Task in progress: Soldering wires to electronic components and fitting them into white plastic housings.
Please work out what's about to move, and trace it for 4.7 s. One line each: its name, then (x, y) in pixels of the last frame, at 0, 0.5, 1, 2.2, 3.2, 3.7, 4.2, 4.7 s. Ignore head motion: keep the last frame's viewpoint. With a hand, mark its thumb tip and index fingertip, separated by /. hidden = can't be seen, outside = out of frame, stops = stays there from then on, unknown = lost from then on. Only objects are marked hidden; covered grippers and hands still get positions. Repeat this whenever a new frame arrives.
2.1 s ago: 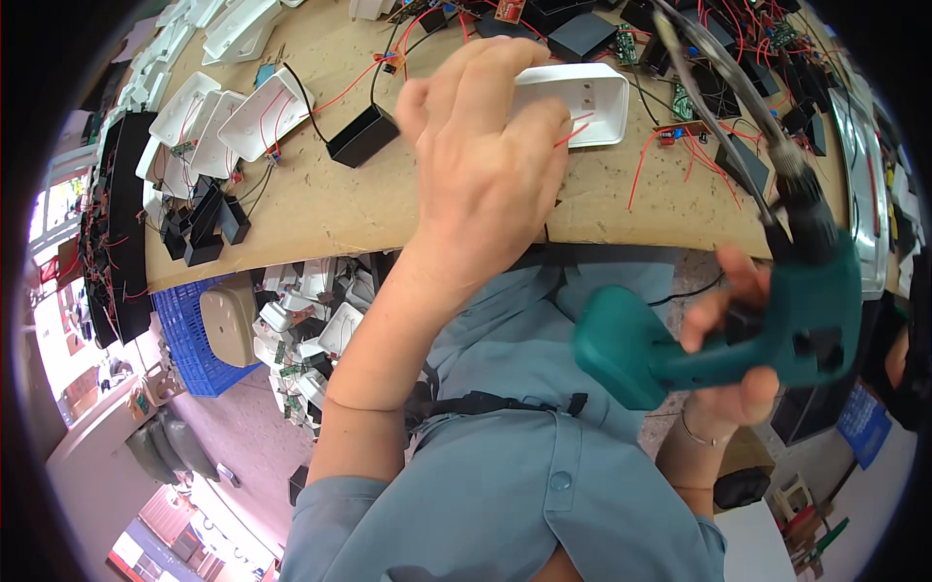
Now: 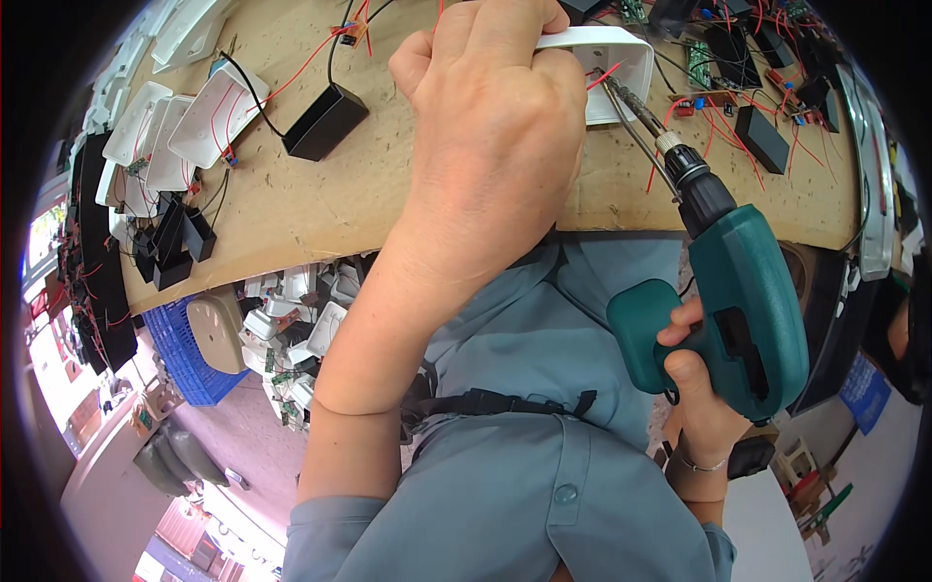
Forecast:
green soldering gun: (743, 313) (734, 318) (739, 328) (750, 329) (776, 174) (791, 171) (794, 362) (772, 310)
left hand: (594, 60)/(597, 56) (597, 64)/(596, 57) (596, 65)/(597, 56) (593, 65)/(594, 55) (585, 122)/(597, 96) (587, 124)/(599, 106) (566, 83)/(568, 72) (566, 79)/(565, 72)
right hand: (667, 358)/(690, 308) (659, 360)/(689, 311) (656, 368)/(685, 328) (667, 375)/(709, 306) (820, 258)/(691, 110) (833, 258)/(721, 108) (735, 421)/(755, 306) (712, 362)/(736, 265)

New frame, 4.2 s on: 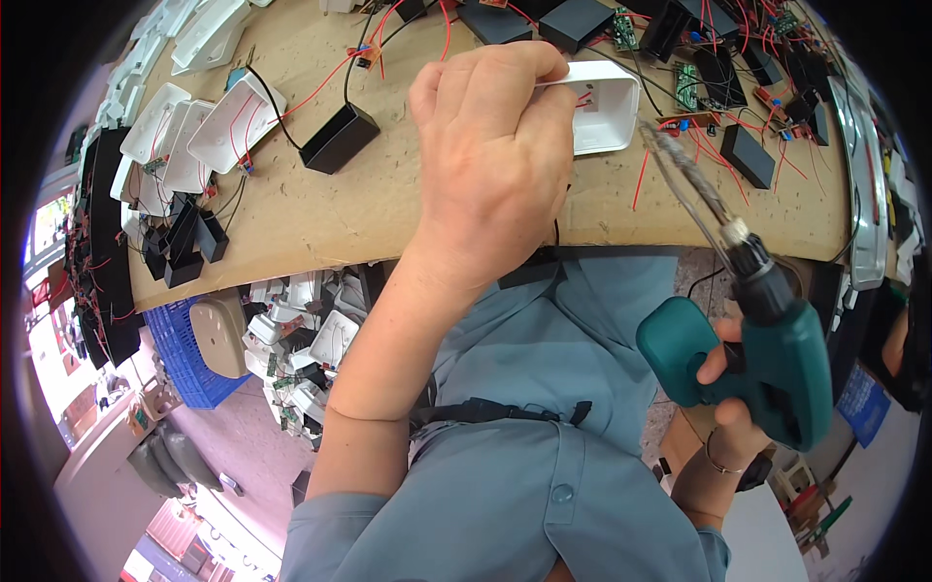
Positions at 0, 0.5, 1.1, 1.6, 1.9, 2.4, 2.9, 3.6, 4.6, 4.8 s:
green soldering gun: (778, 367) (755, 317) (751, 305) (746, 314) (742, 317) (740, 319) (767, 355) (807, 365) (807, 342) (806, 342)
white plastic housing: (572, 108) (576, 109) (576, 109) (577, 108) (576, 107) (574, 104) (572, 101) (75, 267) (147, 152) (147, 152)
right hand: (720, 424)/(741, 315) (696, 367)/(721, 276) (692, 351)/(713, 285) (673, 358)/(710, 288) (668, 362)/(716, 277) (665, 366)/(718, 276) (690, 399)/(722, 305) (755, 426)/(784, 304) (764, 396)/(779, 287) (764, 397)/(781, 291)

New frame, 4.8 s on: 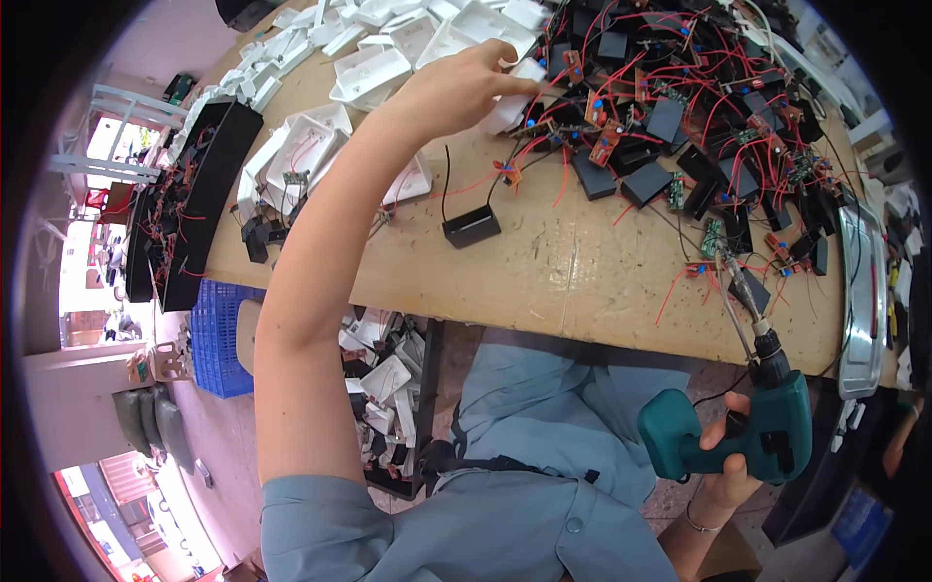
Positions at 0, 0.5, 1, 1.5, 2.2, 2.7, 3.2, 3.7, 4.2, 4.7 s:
green soldering gun: (775, 426) (777, 433) (775, 446) (775, 445) (774, 437) (698, 371) (703, 369) (736, 352) (735, 353) (743, 344)
white plastic housing: (514, 95) (593, 183) (620, 272) stops
black box with wired circuit board: (470, 227) (470, 227) (470, 227) (466, 220) (445, 214) (489, 246) (464, 278) (462, 267) (462, 275) (463, 277)
left hand: (494, 90)/(534, 88) (577, 170)/(573, 138) (578, 205)/(575, 180) (506, 141)/(496, 117) (483, 222)/(475, 183) (551, 272)/(560, 230) (563, 362)/(581, 330) (626, 324)/(638, 315) (627, 325)/(630, 317) (626, 312)/(620, 295)
right hand: (735, 465)/(760, 391) (739, 470)/(763, 395) (736, 482)/(763, 406) (735, 482)/(764, 402) (733, 476)/(761, 393) (709, 437)/(643, 331) (696, 418)/(664, 339) (731, 405)/(692, 310) (735, 406)/(694, 313) (746, 401)/(700, 314)

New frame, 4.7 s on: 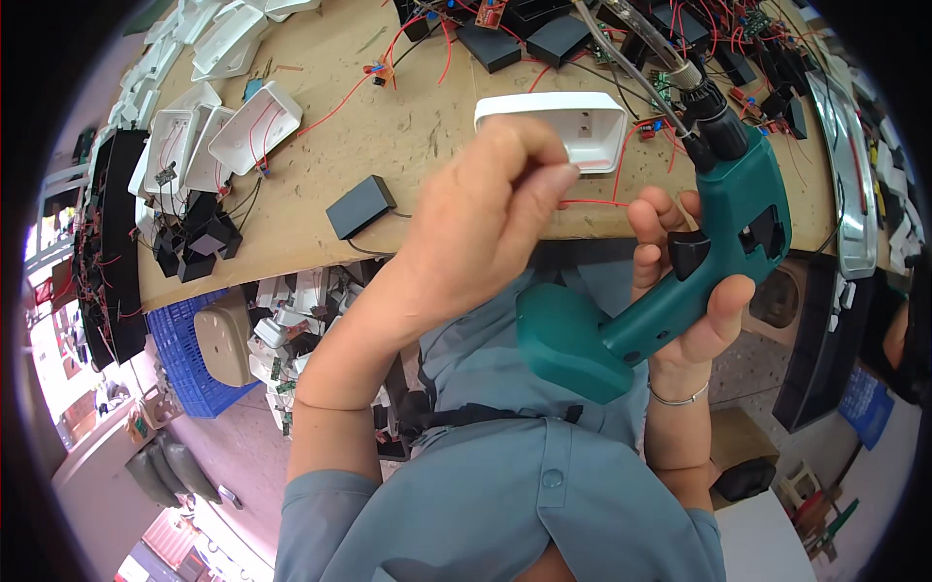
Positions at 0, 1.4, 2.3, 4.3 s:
green soldering gun: (740, 215) (750, 359) (702, 339) (703, 348)
left hand: (569, 192)/(555, 171) (536, 147)/(534, 142) (527, 147)/(519, 144) unknown
right hand: (759, 291)/(672, 183) (691, 411)/(719, 310) (628, 378)/(661, 309) (627, 388)/(677, 312)

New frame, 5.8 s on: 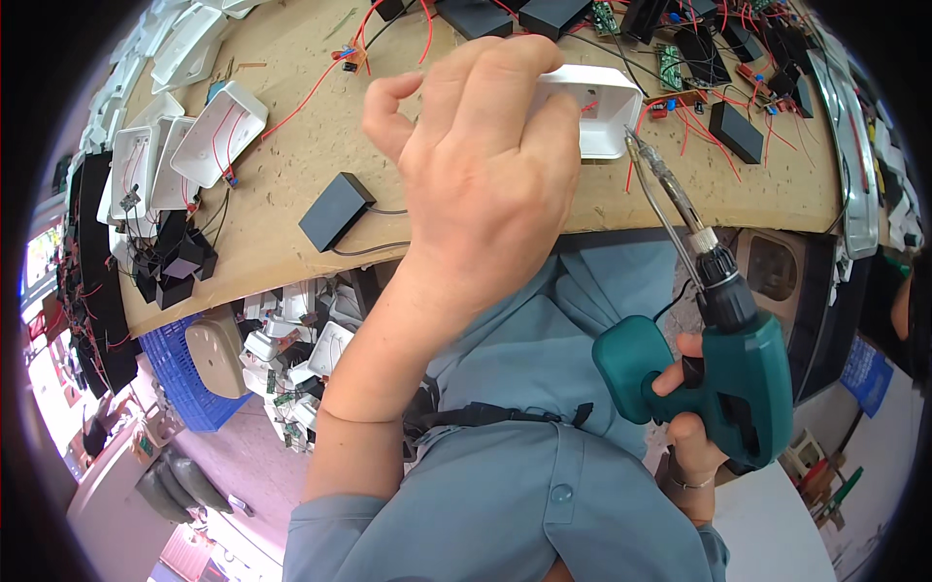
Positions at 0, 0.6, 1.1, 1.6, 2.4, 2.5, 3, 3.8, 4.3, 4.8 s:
green soldering gun: (743, 386) (732, 337) (732, 326) (729, 332) (727, 339) (725, 332) (725, 332) (755, 385) (773, 373) (779, 356)
white plastic housing: (575, 112) (577, 113) (578, 113) (579, 114) (577, 112) (576, 112) (578, 113) (578, 112) (566, 114) (85, 198)
black box with wired circuit board: (336, 212) (338, 210) (337, 211) (336, 211) (336, 210) (336, 210) (338, 211) (337, 211) (333, 214) (163, 250)
left hand: (551, 119)/(554, 107) (529, 109)/(532, 121) unknown
right hand: (679, 435)/(693, 345) (665, 386)/(692, 297) (660, 371)/(683, 302) (651, 375)/(680, 319) (646, 384)/(687, 301) (643, 375)/(683, 296) (645, 378)/(682, 299) (679, 429)/(715, 329) (710, 414)/(747, 317) (719, 391)/(752, 301)

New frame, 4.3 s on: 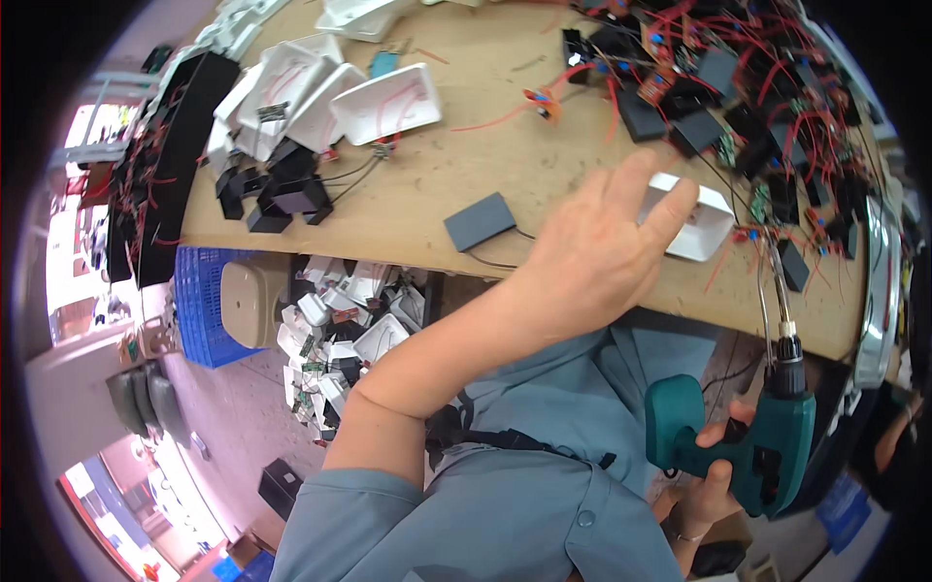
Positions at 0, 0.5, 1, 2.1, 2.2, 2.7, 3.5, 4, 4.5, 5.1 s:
green soldering gun: (773, 448) (780, 437) (800, 427) (814, 419) (811, 426) (800, 449) (810, 436) stops
white plastic housing: (681, 217) (253, 74) (378, 116) (378, 116) (378, 116) (378, 116) (378, 116) (378, 116) (377, 116) (330, 103)
white plastic housing: hidden hidden hidden (458, 66) (458, 66) (453, 50) (649, 186) (655, 208) stops
black box with wired circuit board: (479, 221) (309, 173) hidden hidden hidden hidden hidden hidden hidden hidden
left hand: (647, 254)/(682, 188) (290, 92)/(211, 71) outside outside/(427, 2) outside (437, 20)/(455, 19) (637, 189)/(617, 101) (632, 207)/(595, 137) (361, 122)/(328, 83) (336, 121)/(330, 90)
right hand: (722, 469)/(762, 406) (731, 454)/(768, 394) (757, 450)/(781, 377) (777, 452)/(800, 371) (772, 459)/(797, 376) (757, 481)/(790, 401) (772, 470)/(793, 387) (764, 471)/(787, 388) (764, 469)/(788, 387) (766, 463)/(789, 381)

